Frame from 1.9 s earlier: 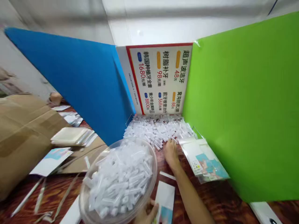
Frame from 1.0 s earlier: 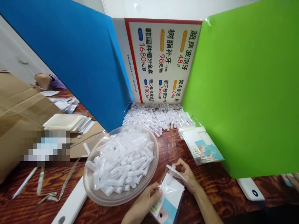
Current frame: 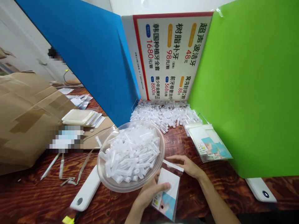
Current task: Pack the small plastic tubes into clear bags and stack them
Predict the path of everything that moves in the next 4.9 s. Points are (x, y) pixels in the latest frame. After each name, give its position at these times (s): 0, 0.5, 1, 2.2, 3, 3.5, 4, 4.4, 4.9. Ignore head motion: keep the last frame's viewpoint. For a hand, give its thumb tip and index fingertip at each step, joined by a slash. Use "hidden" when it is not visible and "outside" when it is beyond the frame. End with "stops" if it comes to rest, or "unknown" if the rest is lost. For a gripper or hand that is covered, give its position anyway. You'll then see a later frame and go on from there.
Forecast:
clear bag with printed card: (167, 192) (167, 195) (164, 194) (151, 217) (218, 210) (257, 196) outside hidden hidden
clear bag with printed card: (209, 142) (209, 142) (209, 142) (209, 142) (209, 142) (209, 142) (185, 158) (169, 172) (170, 178)
left hand: (170, 185)/(169, 176) (169, 187)/(169, 180) (160, 180)/(167, 177) (154, 202)/(156, 187) (220, 200)/(211, 189) (202, 140)/(198, 144) (178, 153)/(180, 158) (162, 172)/(161, 178) (163, 173)/(161, 178)
right hand: (172, 166)/(168, 160) (165, 169)/(165, 165) (164, 137)/(165, 133) (159, 182)/(153, 185) (221, 194)/(214, 196) unknown

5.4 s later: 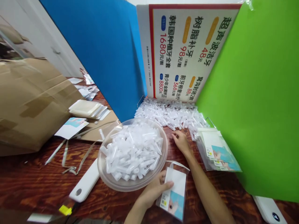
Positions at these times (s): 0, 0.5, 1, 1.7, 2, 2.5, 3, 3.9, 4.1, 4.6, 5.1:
clear bag with printed card: (174, 191) (168, 197) (166, 212) outside outside outside outside hidden hidden hidden hidden
clear bag with printed card: (218, 148) (218, 148) (218, 148) (218, 148) (218, 148) (218, 148) (196, 150) (175, 183) (177, 186) (174, 189) (175, 200)
small translucent plastic tube: hidden hidden (174, 175) (163, 183) hidden hidden hidden hidden hidden hidden hidden
small translucent plastic tube: hidden hidden hidden hidden hidden hidden hidden (180, 162) (179, 166) (175, 168) (165, 174)
left hand: (174, 185)/(176, 177) (166, 183)/(171, 182) (168, 201)/(174, 196) (155, 220)/(161, 195) (188, 215)/(187, 196) (208, 152)/(202, 155) (193, 151)/(192, 157) (170, 178)/(168, 189) (170, 178)/(168, 189) (167, 185)/(167, 192) (172, 195)/(173, 183)
right hand: (172, 135)/(170, 137) (174, 132)/(173, 131) (175, 173)/(176, 178) (162, 177)/(165, 170) (201, 185)/(183, 180) outside unknown

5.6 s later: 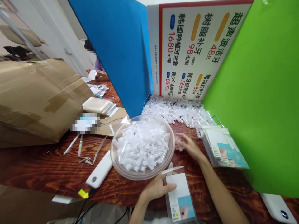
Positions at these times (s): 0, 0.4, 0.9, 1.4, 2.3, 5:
clear bag with printed card: (179, 196) (180, 203) (173, 204) (167, 206) (168, 204) hidden
clear bag with printed card: (224, 147) (224, 147) (224, 147) (224, 147) (224, 147) (187, 150)
small translucent plastic tube: (170, 169) (175, 173) hidden hidden hidden hidden
left hand: (177, 187)/(178, 179) (180, 188)/(181, 187) (169, 190)/(173, 182) (166, 192)/(171, 180) (165, 192)/(170, 180) (186, 151)/(184, 157)
right hand: (177, 140)/(176, 134) (181, 170)/(179, 165) (167, 167)/(165, 167) (162, 172)/(163, 164) (167, 173)/(168, 181) (216, 168)/(211, 161)

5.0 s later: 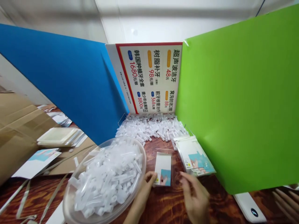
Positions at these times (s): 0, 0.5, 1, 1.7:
clear bag with printed card: (163, 169) (153, 184) (147, 200) (148, 206)
small translucent plastic tube: hidden hidden (156, 158) (158, 177)
left hand: (158, 171)/(160, 178) (151, 188)/(152, 197) (141, 209)/(142, 215) (145, 210)/(144, 214)
right hand: (185, 184)/(181, 177) (167, 138)/(167, 136) (155, 152)/(157, 151) (162, 168)/(164, 171)

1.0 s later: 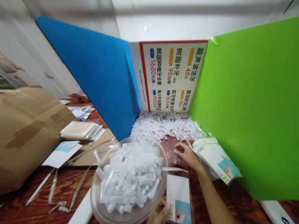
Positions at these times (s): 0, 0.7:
clear bag with printed card: (178, 197) (184, 202)
small translucent plastic tube: (175, 156) (182, 175)
right hand: (174, 150)/(175, 149) (185, 166)/(186, 170)

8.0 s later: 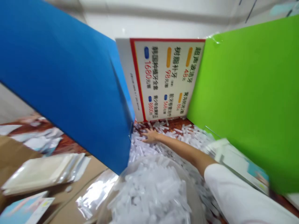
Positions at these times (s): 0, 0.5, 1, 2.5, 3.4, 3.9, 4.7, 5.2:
pile of small plastic tubes: (171, 146) (191, 163) (205, 168) stops
right hand: (141, 142)/(142, 135) (168, 156)/(164, 151) outside outside outside outside outside (283, 200)/(272, 192)

